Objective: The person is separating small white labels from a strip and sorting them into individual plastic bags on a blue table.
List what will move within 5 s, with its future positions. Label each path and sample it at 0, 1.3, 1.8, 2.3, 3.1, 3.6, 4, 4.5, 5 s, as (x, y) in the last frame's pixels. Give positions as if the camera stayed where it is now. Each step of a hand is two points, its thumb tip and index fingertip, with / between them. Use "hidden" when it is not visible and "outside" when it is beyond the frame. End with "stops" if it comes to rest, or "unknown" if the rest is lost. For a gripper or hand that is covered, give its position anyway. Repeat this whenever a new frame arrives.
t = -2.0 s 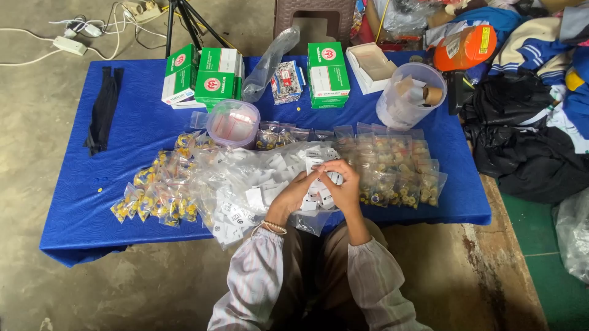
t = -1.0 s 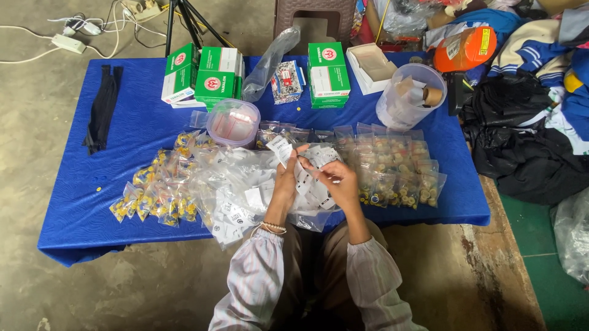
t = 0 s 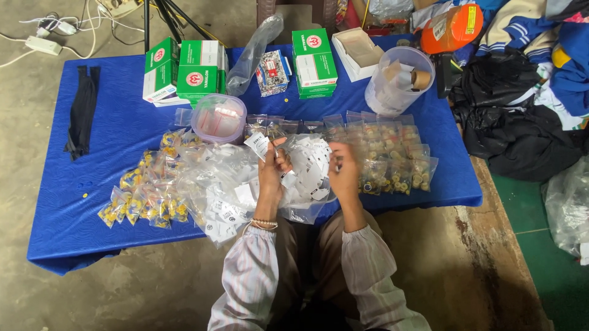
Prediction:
stack of white labels: (261, 149) (280, 152) (280, 149) (301, 154) (277, 157) (268, 153) (266, 156) (277, 151) (275, 149)
left hand: (271, 145)/(284, 140) (308, 158)/(302, 148) (310, 157)/(304, 150) (320, 161)/(315, 159) (277, 144)/(293, 138) (272, 145)/(281, 133) (269, 142)/(282, 148) (285, 149)/(293, 137) (285, 145)/(291, 134)
right hand: (333, 158)/(331, 146) (314, 168)/(308, 172) (307, 158)/(308, 162) (301, 167)/(311, 162) (298, 164)/(299, 164) (301, 169)/(304, 161) (289, 189)/(293, 180) (293, 183)/(296, 173) (293, 177)/(292, 173)

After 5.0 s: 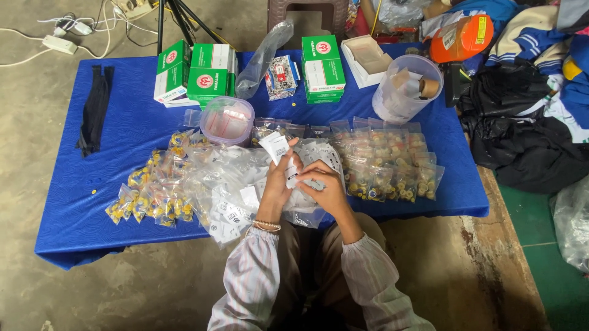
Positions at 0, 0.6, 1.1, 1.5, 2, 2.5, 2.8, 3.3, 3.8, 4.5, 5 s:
stack of white labels: (280, 154) (276, 153) (279, 155) (283, 153) (265, 155) (266, 152) (264, 153) (264, 151) (263, 152) (264, 152) (275, 151)
left hand: (290, 150)/(296, 139) (281, 146)/(296, 141) (281, 147)/(299, 142) (289, 147)/(307, 149) (270, 151)/(284, 150) (272, 149)/(287, 150) (272, 149)/(286, 150) (270, 148)/(285, 149) (271, 149)/(285, 150) (270, 149)/(284, 150) (293, 152)/(299, 157)
right hand: (297, 182)/(296, 178) (303, 177)/(302, 173) (303, 179)/(301, 175) (313, 164)/(300, 168) (317, 165)/(319, 164) (312, 199)/(306, 175) (315, 190)/(313, 180) (315, 185)/(316, 180) (310, 188)/(308, 171) (306, 191)/(308, 181) (338, 159)/(336, 169)

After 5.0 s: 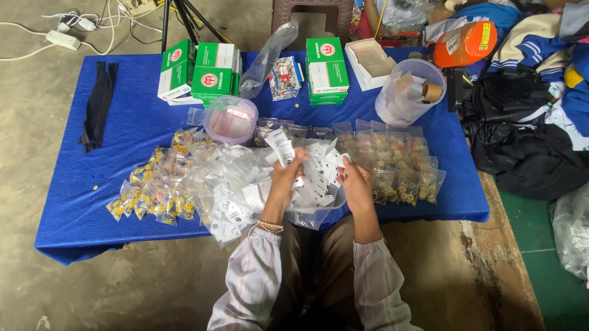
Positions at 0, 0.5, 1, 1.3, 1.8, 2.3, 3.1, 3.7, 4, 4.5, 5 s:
stack of white labels: (283, 150) (291, 152) (301, 157) (306, 158) (303, 160) (307, 160) (275, 154) (284, 152) (291, 152) (299, 155) (304, 158)
white printed label: (344, 163) (336, 174) (320, 174) (319, 176) (325, 171) hidden hidden hidden hidden hidden hidden
white printed label: hidden hidden hidden hidden hidden hidden hidden (329, 173) (335, 180) (326, 170) (341, 163)
left hand: (301, 151)/(306, 157) (310, 156)/(313, 151) (322, 162)/(316, 170) (326, 159)/(319, 168) (318, 158)/(319, 167) (305, 160)/(307, 169) (285, 149)/(301, 145) (296, 154)/(308, 153) (307, 152)/(311, 166) (316, 164)/(315, 168) (312, 158)/(322, 165)
right hand: (344, 160)/(342, 170) (344, 158)/(340, 169) (327, 172)/(327, 168) (321, 172)/(323, 168) (328, 170)/(340, 149) (314, 172)/(318, 155) (319, 183)/(321, 173) (326, 175)/(328, 172) (334, 167)/(336, 173) (327, 174)/(329, 173) (347, 163)/(349, 161)

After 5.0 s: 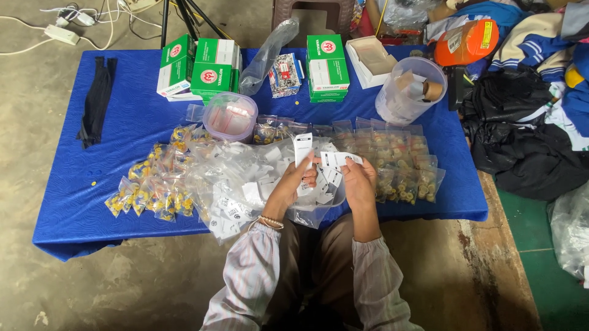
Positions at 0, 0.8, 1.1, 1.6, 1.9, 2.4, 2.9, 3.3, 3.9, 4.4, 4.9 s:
stack of white labels: (304, 154) (310, 161) (309, 164) (312, 158) (313, 157) (309, 161) (304, 169) (298, 157) (294, 161) (292, 158) (284, 156)
white printed label: (341, 160) (315, 176) (323, 173) (324, 171) (325, 175) (332, 157) hidden hidden hidden hidden hidden
left hand: (312, 154)/(322, 162) (309, 143)/(328, 162) (305, 147)/(329, 160) (316, 162)/(314, 166) (314, 163)/(317, 172) (328, 166)/(325, 173) (304, 149)/(319, 163) (304, 151)/(312, 162) (299, 151)/(314, 160) (293, 144)/(313, 158) (292, 150)/(305, 147)
right hand: (347, 160)/(349, 158) (316, 177)/(319, 153) (319, 180)/(321, 152) (319, 175)/(322, 161) (333, 167)/(330, 160) (328, 153)/(336, 141) (322, 167)/(317, 174) (299, 182)/(302, 186) (312, 172)/(309, 169) (312, 152)/(315, 139) (307, 172)/(316, 162)

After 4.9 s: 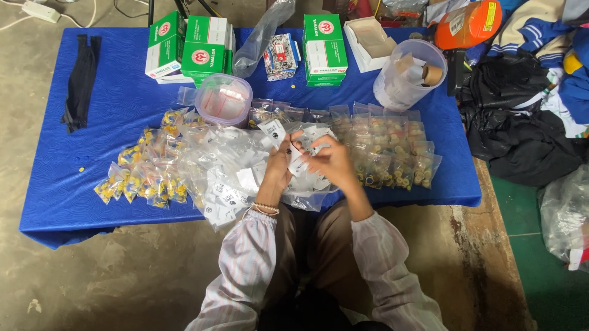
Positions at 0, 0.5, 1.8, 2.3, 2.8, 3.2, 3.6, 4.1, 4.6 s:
stack of white labels: (280, 142) (279, 142) (286, 141) (275, 139) (293, 142) (285, 137) (302, 157) (308, 148) (285, 137)
white printed label: hidden hidden hidden hidden (318, 159) (311, 142) hidden hidden hidden
left hand: (288, 136)/(301, 133) (288, 138)/(302, 132) (298, 138)/(310, 135) (286, 137)/(299, 131) (313, 141)/(314, 150) (309, 139)/(305, 146) (304, 137)/(321, 154) (324, 145)/(321, 160) (293, 137)/(304, 145)
right hand: (303, 158)/(313, 148) (328, 171)/(334, 161) (304, 162)/(309, 153) (318, 165)/(315, 160) (326, 154)/(317, 155) (313, 159)/(318, 152) (316, 165)/(313, 167) (313, 158)/(323, 166) (324, 145)/(327, 141)

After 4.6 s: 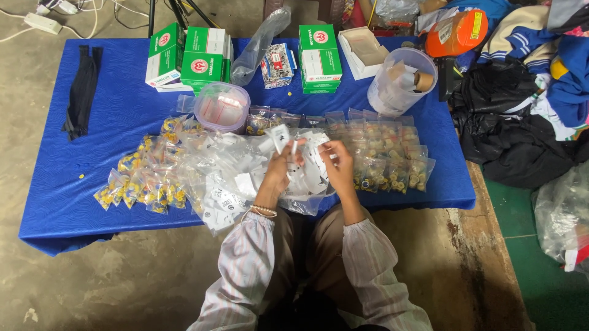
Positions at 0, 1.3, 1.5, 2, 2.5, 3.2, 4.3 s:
stack of white labels: (282, 142) (297, 146) (294, 144) (287, 142) (286, 143) (273, 140) (298, 146)
white printed label: hidden (324, 162) (317, 169) (325, 143) hidden hidden hidden
left hand: (290, 141)/(301, 149) (313, 159)/(310, 161) (310, 154)/(310, 155) (304, 142)/(310, 146) (313, 143)/(307, 139) (284, 143)/(296, 137) (317, 157)/(317, 154)
right hand: (320, 148)/(323, 145) (314, 165)/(321, 163) (317, 160)/(321, 160) (335, 150)/(338, 150) (308, 163)/(313, 160) (311, 181)/(312, 171) (331, 153)/(330, 152)

